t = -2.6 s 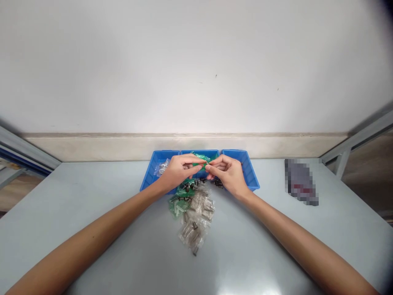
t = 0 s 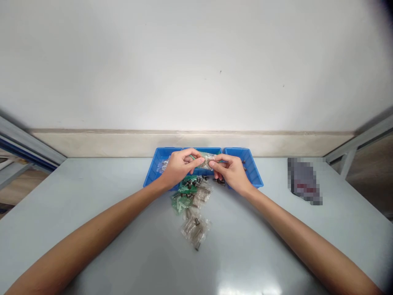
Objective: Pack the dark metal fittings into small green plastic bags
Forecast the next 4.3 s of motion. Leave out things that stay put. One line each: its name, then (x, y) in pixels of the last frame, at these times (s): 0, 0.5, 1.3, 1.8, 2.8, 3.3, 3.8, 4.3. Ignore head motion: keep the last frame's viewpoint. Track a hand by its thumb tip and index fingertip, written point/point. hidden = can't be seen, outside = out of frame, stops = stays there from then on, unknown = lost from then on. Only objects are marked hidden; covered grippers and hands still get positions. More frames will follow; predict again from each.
left hand: (205, 160)/(201, 163) (207, 167)/(199, 177) (204, 167)/(201, 170) (205, 166)/(202, 169) (206, 164)/(203, 167) (206, 164)/(204, 161) (204, 165)/(202, 165) (202, 157)/(201, 157)
right hand: (209, 163)/(211, 165) (217, 159)/(219, 159) (207, 167)/(208, 169) (208, 168)/(209, 171) (208, 166)/(211, 169) (208, 164)/(209, 167) (208, 166)/(207, 166) (212, 164)/(210, 162)

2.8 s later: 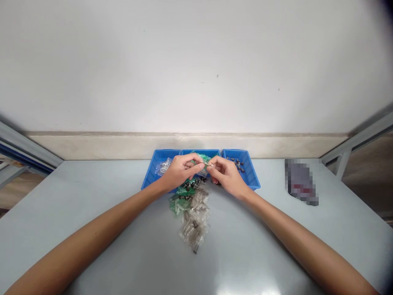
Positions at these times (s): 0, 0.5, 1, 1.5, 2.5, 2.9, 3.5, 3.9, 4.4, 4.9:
small clear bag of metal pins: (204, 167) (203, 168) (203, 169) (203, 163) (201, 192) hidden hidden hidden hidden hidden
dark metal fitting: hidden hidden hidden hidden hidden hidden (194, 184) (201, 170) (207, 161) (207, 160)
left hand: (204, 166)/(201, 169) (203, 165)/(202, 162) (202, 166)/(200, 167) (199, 159)/(199, 158) (195, 155)/(195, 156) (196, 153)/(194, 155) (198, 156)/(197, 157) (198, 156)/(196, 157) (199, 158)/(199, 158) (201, 160)/(200, 159)
right hand: (206, 167)/(209, 170) (206, 165)/(207, 168) (206, 167)/(205, 167) (210, 166)/(207, 164) (211, 165)/(208, 165) (201, 181)/(196, 183) (195, 187)/(195, 187) (200, 173)/(199, 173) (207, 163)/(205, 160) (207, 163)/(207, 162)

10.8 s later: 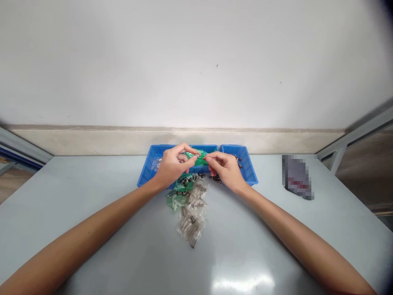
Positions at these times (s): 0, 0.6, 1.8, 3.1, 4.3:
left hand: (198, 157)/(195, 157) (199, 155)/(200, 153) (203, 163)/(202, 158) (199, 161)/(199, 157) (196, 152)/(194, 140)
right hand: (206, 158)/(204, 163) (206, 159)/(204, 161) (206, 158)/(205, 164) (206, 159)/(205, 167) (208, 158)/(202, 153)

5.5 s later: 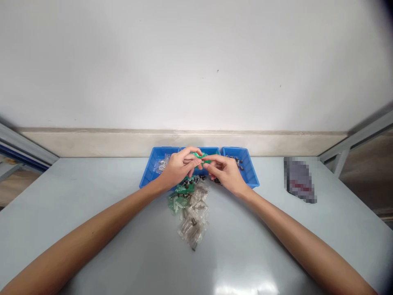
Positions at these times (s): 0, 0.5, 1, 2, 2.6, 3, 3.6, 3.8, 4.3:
dark metal fitting: (203, 161) (204, 160) (204, 160) (207, 162) (207, 161) (206, 159) (204, 161) (219, 148) hidden
right hand: (204, 166)/(200, 162) (205, 162)/(203, 163) (205, 162)/(203, 165) (206, 163)/(205, 167) (207, 160)/(210, 170) (207, 162)/(205, 161) (206, 162)/(205, 163) (222, 148)/(222, 152) (218, 177)/(216, 179)

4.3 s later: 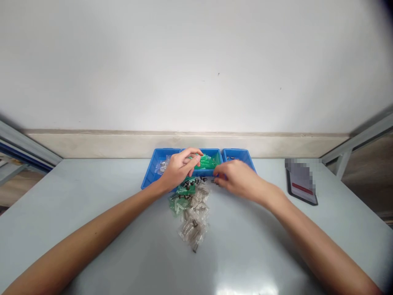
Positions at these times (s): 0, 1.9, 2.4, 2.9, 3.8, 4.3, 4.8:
left hand: (199, 157)/(202, 157) (204, 162)/(200, 166) stops

